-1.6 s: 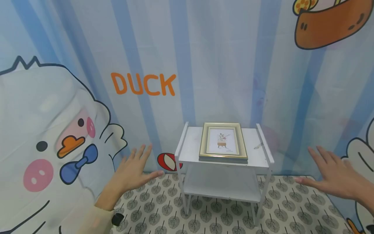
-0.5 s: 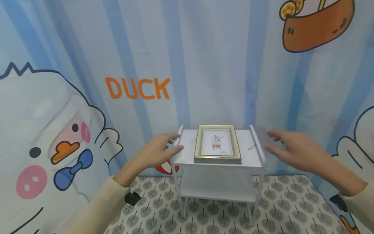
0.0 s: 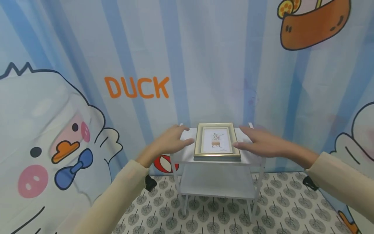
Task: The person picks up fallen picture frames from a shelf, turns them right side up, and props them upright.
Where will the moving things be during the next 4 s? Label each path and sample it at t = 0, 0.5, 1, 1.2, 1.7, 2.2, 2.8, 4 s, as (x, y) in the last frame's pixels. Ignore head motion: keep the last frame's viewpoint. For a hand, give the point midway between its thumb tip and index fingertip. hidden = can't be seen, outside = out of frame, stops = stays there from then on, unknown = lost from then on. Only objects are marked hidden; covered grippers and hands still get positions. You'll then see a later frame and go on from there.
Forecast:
gold picture frame with plant print: (217, 141) (217, 141) (216, 141) (217, 141) (216, 141) (216, 138) (216, 133) (217, 125)
left hand: (191, 133) (198, 127) (200, 130) (200, 134) (200, 135) (199, 131) (198, 122) (196, 116)
right hand: (231, 133) (221, 134) (224, 133) (225, 132) (228, 131) (228, 129) (226, 123) (230, 117)

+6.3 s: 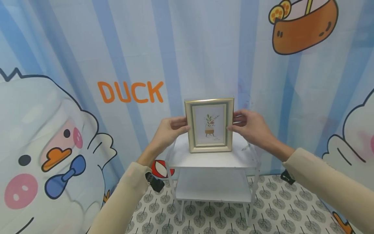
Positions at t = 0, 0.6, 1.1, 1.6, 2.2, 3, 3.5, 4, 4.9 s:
gold picture frame with plant print: (210, 125) (210, 125) (210, 126) (211, 126) (212, 126) (214, 127) stops
left hand: (190, 122) (191, 123) (192, 125) (196, 129) (202, 132) (207, 133) (211, 133) (214, 133) (217, 134)
right hand: (226, 122) (226, 120) (225, 118) (225, 116) (222, 114) (219, 113) (216, 113) (214, 113) (222, 98)

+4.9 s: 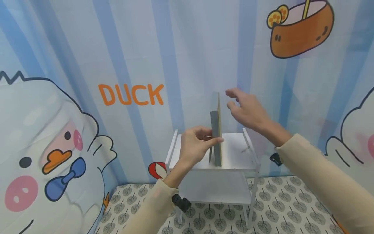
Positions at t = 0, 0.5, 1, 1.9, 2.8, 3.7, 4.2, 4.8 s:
gold picture frame with plant print: (217, 129) (219, 130) (218, 131) (216, 131) (212, 132) (206, 131) stops
left hand: (216, 136) (218, 135) (215, 135) (210, 137) (199, 137) (194, 140) (194, 139) (191, 135)
right hand: (221, 100) (207, 106) (206, 108) (204, 108) (195, 108) (185, 113) (185, 112) (199, 105)

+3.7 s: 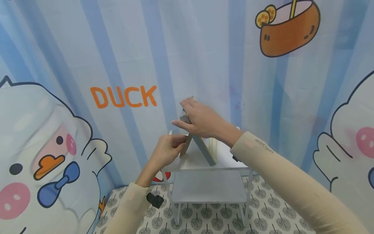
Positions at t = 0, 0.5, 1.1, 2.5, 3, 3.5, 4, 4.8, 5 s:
left hand: (188, 140) (188, 139) (185, 135) (198, 139) (191, 138) (186, 136) (182, 133) (181, 129) (182, 128)
right hand: (178, 114) (178, 113) (191, 105) (200, 113) (202, 113) (207, 119) (209, 120) (213, 124) (215, 125)

